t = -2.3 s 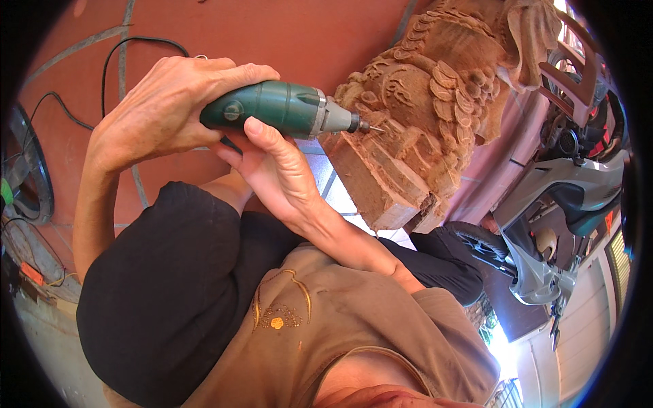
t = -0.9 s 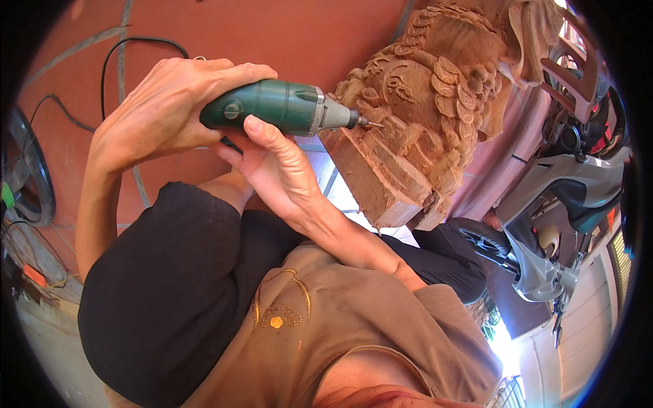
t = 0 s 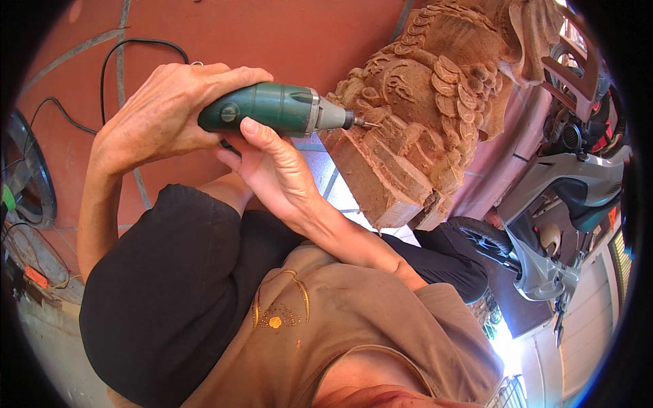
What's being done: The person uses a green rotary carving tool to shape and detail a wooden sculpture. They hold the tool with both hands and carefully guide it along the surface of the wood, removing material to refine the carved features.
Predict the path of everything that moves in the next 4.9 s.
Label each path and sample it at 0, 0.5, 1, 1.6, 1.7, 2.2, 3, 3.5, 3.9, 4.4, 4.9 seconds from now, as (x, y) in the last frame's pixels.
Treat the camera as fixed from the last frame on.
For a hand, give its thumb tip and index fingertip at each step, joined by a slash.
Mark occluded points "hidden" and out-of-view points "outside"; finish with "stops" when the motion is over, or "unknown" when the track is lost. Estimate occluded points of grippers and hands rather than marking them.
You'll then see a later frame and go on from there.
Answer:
green rotary carving tool: (267, 108) (267, 113) (268, 107) (265, 112) (267, 114) (274, 120) (261, 117) (261, 167) (298, 329) (342, 309) (285, 240)
left hand: (223, 128)/(262, 78) (222, 132)/(265, 83) (220, 124)/(261, 79) (220, 130)/(263, 81) (220, 131)/(264, 83) (223, 137)/(272, 87) (215, 137)/(256, 86) (225, 202)/(263, 131) (238, 347)/(337, 325) (294, 317)/(387, 289) (246, 268)/(276, 242)
right hand: (247, 125)/(242, 99) (247, 129)/(240, 101) (248, 120)/(240, 98) (245, 129)/(240, 103) (246, 132)/(240, 104) (252, 141)/(244, 110) (238, 138)/(229, 108) (251, 210)/(225, 158) (312, 365)/(247, 310) (338, 351)/(316, 291) (293, 294)/(238, 226)

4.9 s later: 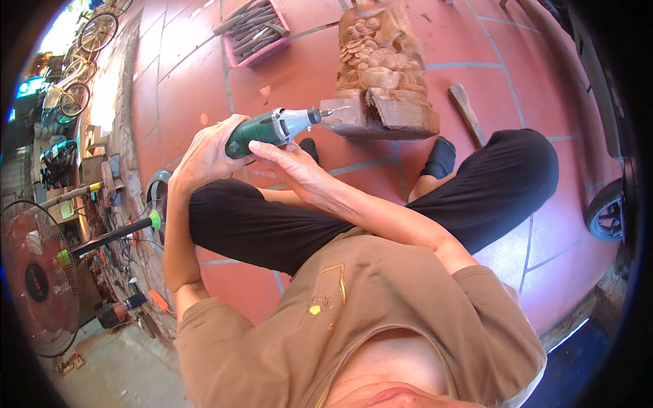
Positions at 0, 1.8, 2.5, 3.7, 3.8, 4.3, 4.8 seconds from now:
left hand: (249, 153)/(249, 125) (232, 149)/(243, 125) (231, 144)/(242, 119) (231, 143)/(243, 117) (230, 144)/(243, 117) (233, 140)/(244, 116) (234, 138)/(243, 114)

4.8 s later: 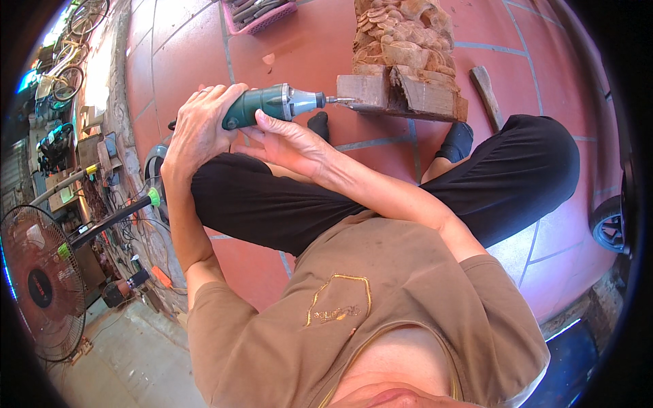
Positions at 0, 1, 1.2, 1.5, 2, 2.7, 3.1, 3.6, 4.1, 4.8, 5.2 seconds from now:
green rotary carving tool: (258, 105) (258, 103) (258, 103) (259, 101) (258, 99) (259, 98) (259, 96) (258, 94) stops
left hand: (233, 118)/(243, 90) (232, 117)/(243, 88) (229, 116)/(243, 87) (232, 114)/(243, 86) (231, 112)/(243, 84) (230, 111)/(242, 81) (231, 109)/(242, 80) stops
right hand: (258, 113)/(244, 106) (259, 109)/(245, 105) (259, 108)/(244, 105) (260, 106)/(244, 103) (260, 105)/(243, 102) (259, 103)/(243, 99) (259, 100)/(242, 98) (259, 98)/(242, 96) stops

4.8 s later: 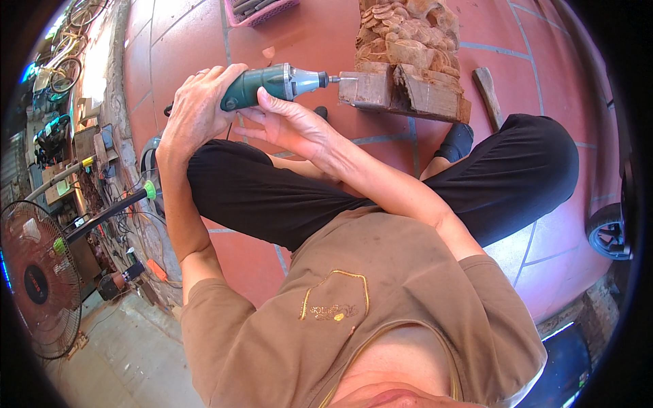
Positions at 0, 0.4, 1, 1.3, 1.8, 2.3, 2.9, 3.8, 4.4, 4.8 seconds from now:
green rotary carving tool: (259, 86) (259, 84) (255, 88) (254, 104) (256, 108) (258, 111) (257, 109) (256, 107) stops
left hand: (232, 97)/(243, 71) (232, 98)/(240, 70) (233, 112)/(241, 74) (238, 129)/(242, 89) (236, 127)/(245, 95) unknown
right hand: (260, 89)/(243, 86) (261, 87)/(242, 87) (261, 89)/(237, 91) (258, 111)/(242, 109) (259, 115)/(245, 111) (259, 120)/(245, 110) (260, 116)/(245, 110) (260, 114)/(242, 106) stops

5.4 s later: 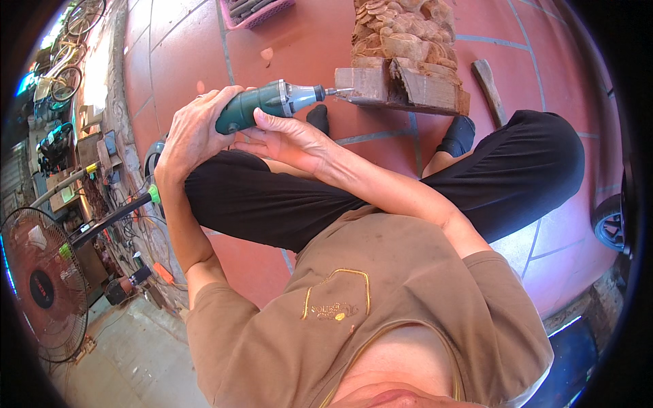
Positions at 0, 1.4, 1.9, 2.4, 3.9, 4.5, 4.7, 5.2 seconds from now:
green rotary carving tool: (253, 105) (252, 96) (252, 94) (251, 93) (251, 98) (251, 103) (248, 104) (239, 107)
left hand: (232, 124)/(242, 90) (234, 117)/(239, 86) (237, 116)/(238, 85) (236, 116)/(237, 84) (235, 119)/(238, 88) (234, 126)/(238, 91) (233, 132)/(234, 91) (226, 137)/(208, 102)
right hand: (256, 112)/(238, 107) (257, 99)/(237, 100) (257, 98)/(238, 98) (258, 95)/(238, 97) (257, 101)/(236, 103) (257, 108)/(236, 110) (258, 107)/(237, 108) (252, 112)/(238, 103)

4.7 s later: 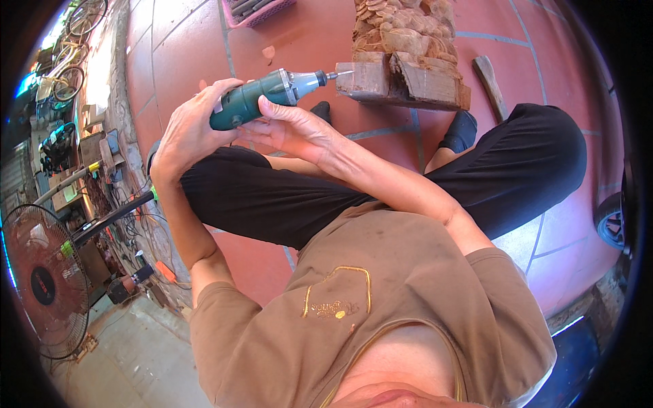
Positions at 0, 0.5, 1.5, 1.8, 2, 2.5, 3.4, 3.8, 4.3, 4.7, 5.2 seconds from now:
left hand: (235, 127)/(237, 85) (229, 131)/(211, 96) (189, 120)/(198, 103) (186, 113)/(197, 99) (187, 114)/(199, 98) (188, 114)/(199, 99) (190, 113)/(198, 98) (191, 107)/(200, 93) stops
right hand: (260, 100)/(240, 103) (254, 106)/(240, 98) (259, 102)/(232, 101) (260, 97)/(234, 85) (262, 91)/(231, 98) (260, 97)/(233, 100) (259, 96)/(233, 99) (260, 89)/(235, 91) (258, 85)/(234, 88) stops

